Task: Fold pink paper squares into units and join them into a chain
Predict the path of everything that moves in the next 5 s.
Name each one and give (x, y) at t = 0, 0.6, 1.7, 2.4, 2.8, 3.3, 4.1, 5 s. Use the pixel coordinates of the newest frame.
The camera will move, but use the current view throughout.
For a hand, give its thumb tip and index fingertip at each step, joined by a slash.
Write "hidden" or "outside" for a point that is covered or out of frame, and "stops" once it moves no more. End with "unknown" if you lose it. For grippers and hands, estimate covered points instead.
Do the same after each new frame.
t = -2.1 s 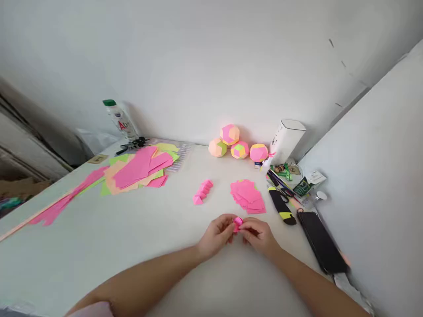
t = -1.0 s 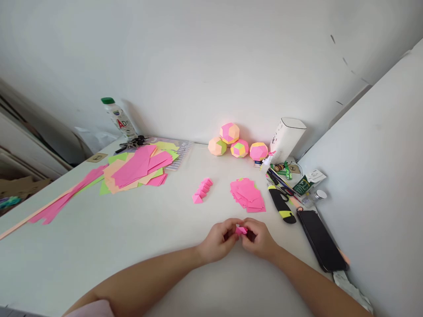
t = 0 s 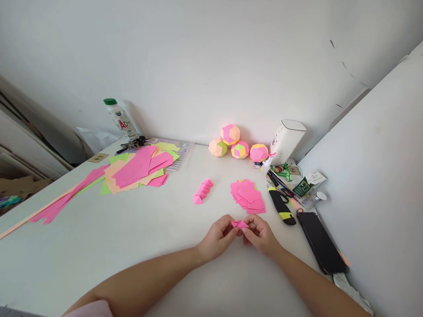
left hand: (239, 227)/(238, 232) (237, 222)/(234, 232) (239, 225)/(233, 234) (238, 229)/(236, 239) (238, 230)/(234, 236) (239, 235)/(232, 240) (236, 229)/(230, 241) (233, 218)/(232, 228)
right hand: (243, 228)/(244, 228) (243, 235)/(240, 236) (240, 234)/(237, 237) (242, 230)/(240, 232) (244, 227)/(245, 219) (242, 236)/(242, 236) (245, 227)/(239, 226) (244, 223)/(244, 227)

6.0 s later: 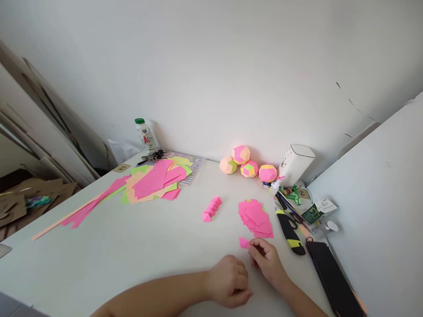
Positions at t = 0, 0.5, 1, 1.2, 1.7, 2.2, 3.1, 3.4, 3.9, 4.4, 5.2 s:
folded pink paper unit: (245, 243) (203, 223) stops
pink paper square: hidden hidden hidden hidden (254, 220) (255, 222) (240, 242) (241, 248) (241, 240) (241, 246) (244, 247)
left hand: (251, 295)/(234, 295) (249, 301)/(236, 301) (251, 300)/(235, 296) (252, 295)/(235, 290) (249, 253)/(238, 271) (242, 238)/(243, 256) (241, 247)/(244, 235) (245, 252)/(244, 242) (241, 233)/(246, 239) (247, 248)/(251, 245) (247, 245)/(249, 253)
right hand: (249, 247)/(249, 252) (209, 225)/(206, 230) (210, 224)/(206, 224) (227, 220)/(222, 221) (252, 221)/(250, 217) (259, 220)/(254, 219) (242, 250)/(240, 253) (242, 249)/(241, 257) (247, 245)/(243, 247) (245, 245)/(246, 250) (246, 243)/(247, 250)

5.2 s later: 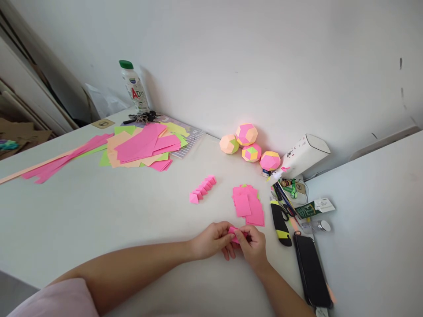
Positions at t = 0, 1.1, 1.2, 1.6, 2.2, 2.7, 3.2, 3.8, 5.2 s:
left hand: (239, 233)/(238, 239) (233, 226)/(233, 231) (233, 225)/(234, 231) (237, 231)/(234, 233) (240, 236)/(233, 240) (237, 244)/(233, 245) (237, 241)/(233, 245) (237, 241)/(232, 242) (236, 227)/(233, 229)
right hand: (237, 230)/(237, 236) (237, 228)/(243, 240) (237, 229)/(243, 240) (238, 229)/(243, 241) (238, 231)/(243, 243) (235, 244)/(238, 244) (238, 242)/(240, 242) (235, 238)/(234, 241) (235, 234)/(233, 232)

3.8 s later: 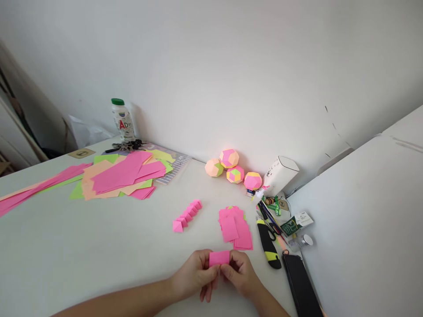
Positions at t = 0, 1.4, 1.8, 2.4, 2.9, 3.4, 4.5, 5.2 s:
pink paper square: (219, 258) (220, 256) (220, 257) (218, 259) (221, 262) (218, 256) (221, 251) (222, 248)
left hand: (224, 268)/(219, 271) (221, 251)/(219, 255) (223, 256)/(219, 255) (225, 264)/(220, 255) (221, 253)/(220, 264) (220, 248)/(220, 257) (220, 252)/(221, 257) (222, 255)/(220, 261)
right hand: (221, 265)/(221, 269) (222, 260)/(220, 258) (224, 259)/(219, 257) (226, 256)/(219, 256) (229, 251)/(225, 244) (229, 254)/(224, 247) (222, 258)/(219, 261) (223, 255)/(223, 259)

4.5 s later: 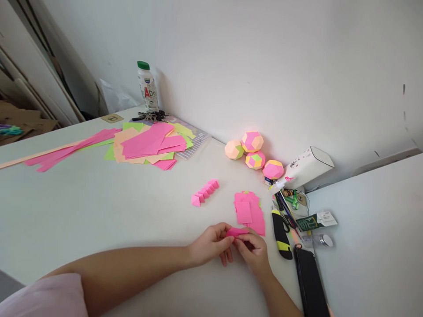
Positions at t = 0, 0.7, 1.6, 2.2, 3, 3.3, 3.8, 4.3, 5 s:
left hand: (238, 236)/(236, 239) (238, 238)/(235, 242) (236, 232)/(233, 237) (238, 238)/(232, 243) (238, 243)/(232, 246) (237, 246)/(233, 248) (237, 244)/(233, 245) (236, 234)/(229, 237) (235, 232)/(231, 235)
right hand: (237, 240)/(234, 242) (238, 238)/(238, 240) (241, 234)/(241, 245) (240, 237)/(237, 244) (234, 244)/(232, 245) (238, 246)/(238, 249) (235, 245)/(233, 250) (244, 237)/(239, 243) (242, 236)/(238, 245)

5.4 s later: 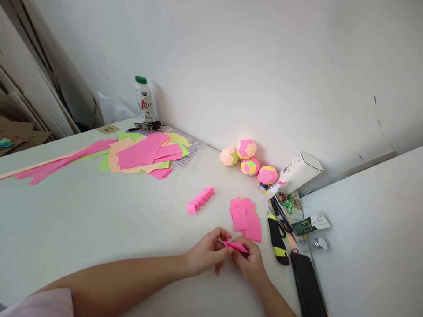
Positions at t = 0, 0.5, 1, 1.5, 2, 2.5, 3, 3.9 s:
pink paper square: (235, 247) (233, 244) (232, 247) (234, 243) (233, 238) (231, 238) (231, 240) (234, 241)
left hand: (234, 248)/(229, 244) (231, 245)/(228, 250) (233, 244)/(228, 251) (233, 240)/(226, 247) (231, 236)/(226, 246) (230, 231)/(226, 241) (230, 232)/(226, 243) (231, 238)/(229, 250)
right hand: (232, 248)/(231, 253) (230, 249)/(230, 251) (234, 248)/(232, 252) (236, 246)/(237, 264) (236, 248)/(234, 254) (235, 252)/(232, 238) (233, 250)/(229, 243) (234, 245)/(232, 246)

